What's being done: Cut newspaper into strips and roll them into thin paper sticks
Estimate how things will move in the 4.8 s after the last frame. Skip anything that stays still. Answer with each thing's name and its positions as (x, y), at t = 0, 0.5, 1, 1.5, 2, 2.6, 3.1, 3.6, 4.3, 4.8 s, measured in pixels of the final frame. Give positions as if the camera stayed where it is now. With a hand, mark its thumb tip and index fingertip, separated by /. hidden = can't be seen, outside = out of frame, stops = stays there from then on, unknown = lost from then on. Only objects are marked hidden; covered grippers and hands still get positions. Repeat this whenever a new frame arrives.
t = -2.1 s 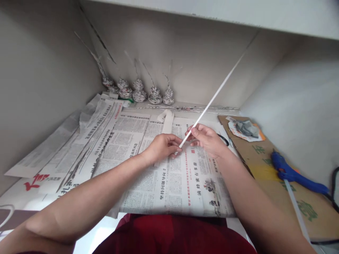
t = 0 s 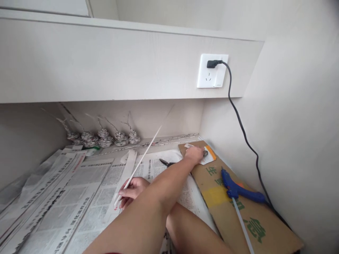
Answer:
thin white rolled paper stick: hidden (143, 153) (134, 164) (139, 178) (136, 230) outside (148, 235) (133, 248) (131, 235) (125, 240)
left hand: (204, 156)/(202, 151) (213, 173)/(208, 151) outside (42, 244)/(59, 235) (53, 232)/(63, 229) (95, 181)/(95, 181) (108, 170)/(107, 171) (108, 170)/(108, 172) (110, 171)/(109, 174) (111, 171)/(111, 173)

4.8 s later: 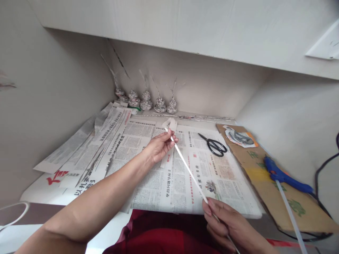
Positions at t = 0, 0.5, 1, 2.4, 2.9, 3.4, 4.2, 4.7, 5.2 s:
thin white rolled paper stick: (196, 183) (190, 175) (190, 171) (190, 179) (184, 175) (185, 177) (192, 171) (186, 174) (187, 182)
left hand: (171, 130)/(172, 133) (162, 128)/(166, 132) (159, 126)/(164, 131) (155, 124)/(159, 129) (157, 124)/(160, 129) (154, 123)/(158, 128) (143, 119)/(146, 124) (145, 120)/(148, 124) (147, 120)/(149, 125)
right hand: (209, 198)/(209, 214) (191, 177)/(192, 187) (181, 165)/(183, 170) (201, 149)/(199, 156) (235, 133)/(235, 134) unknown

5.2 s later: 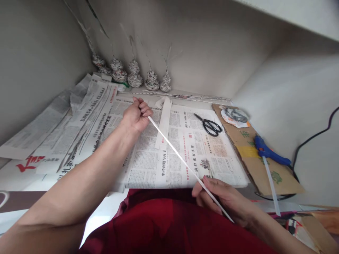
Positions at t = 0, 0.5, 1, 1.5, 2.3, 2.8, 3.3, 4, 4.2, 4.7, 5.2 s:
thin white rolled paper stick: (183, 161) (178, 153) (182, 155) (180, 156) (177, 150) (176, 152) (178, 152) (175, 151) (175, 152) (179, 146) (178, 148)
left hand: (136, 96)/(139, 102) (137, 96)/(141, 100) (137, 96)/(141, 101) (139, 97)/(143, 100) (142, 100)/(146, 102) (144, 98)/(147, 101) (143, 98)/(148, 100) (138, 96)/(143, 98) (140, 97)/(144, 99) (138, 95)/(143, 98) (150, 100)/(154, 100)
right hand: (204, 175)/(196, 193) (192, 168)/(189, 182) (191, 159)/(183, 169) (187, 156)/(178, 172) (167, 133)/(161, 142) (164, 131)/(159, 141) (160, 128)/(157, 138) (175, 150)/(173, 160) (179, 150)/(178, 166) (182, 157)/(186, 162) (185, 152)/(182, 165)

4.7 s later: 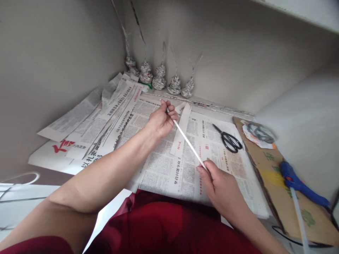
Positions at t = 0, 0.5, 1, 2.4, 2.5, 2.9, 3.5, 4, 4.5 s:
left hand: (164, 99)/(169, 103) (174, 105)/(179, 106) (183, 108)/(186, 109) (176, 102)/(183, 106) (175, 102)/(183, 106) (172, 101)/(181, 105) (174, 102)/(181, 106) (175, 103)/(182, 108) (176, 104)/(183, 108)
right hand: (199, 169)/(202, 175) (203, 166)/(198, 178) (205, 168)/(201, 180) (207, 170)/(200, 179) (208, 169)/(201, 180) (206, 174)/(204, 183) (209, 167)/(196, 181) (200, 165)/(196, 173) (202, 156)/(202, 171)

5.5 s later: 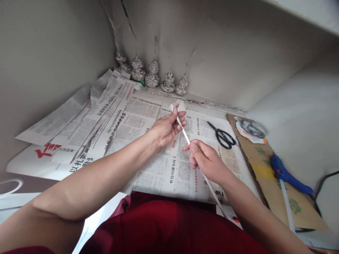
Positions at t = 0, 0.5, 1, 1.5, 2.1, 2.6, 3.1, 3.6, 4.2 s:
thin white rolled paper stick: (200, 167) (199, 163) (201, 164) (200, 161) (200, 164) (199, 164) (203, 162) (201, 159) (202, 161)
left hand: (176, 108)/(184, 112) (180, 111)/(188, 115) (183, 116)/(191, 119) (184, 115)/(189, 120) (186, 118)/(191, 122) (189, 121)/(192, 124) (186, 121)/(189, 121) stops
right hand: (192, 144)/(186, 153) (193, 138)/(188, 152) (190, 137)/(192, 148) (186, 142)/(189, 146) (190, 138)/(186, 148) (191, 137)/(189, 147) (185, 134)/(188, 143) (190, 132)/(192, 144) (190, 135)/(187, 144)

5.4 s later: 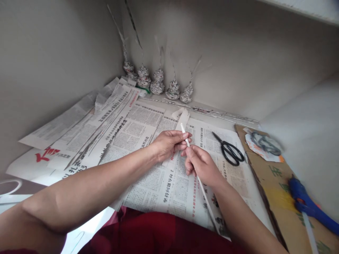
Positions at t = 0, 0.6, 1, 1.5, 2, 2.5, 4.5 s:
thin white rolled paper stick: (199, 178) (199, 178) (201, 177) (199, 177) (203, 186) (201, 188) (205, 207)
blue hot glue gun: (308, 205) (308, 205) (308, 205) (308, 205) (308, 205) (308, 205) outside
left hand: (188, 135)/(191, 136) (188, 135)/(191, 135) (188, 136)/(190, 136) (189, 136)/(191, 135) (197, 151)/(198, 150) (199, 155)/(199, 152) (200, 156)/(198, 153)
right hand: (189, 147)/(185, 156) (189, 148)/(186, 157) (192, 145)/(189, 158) (193, 145)/(188, 159) (195, 144)/(196, 148) (195, 144)/(200, 150) (333, 232)/outside

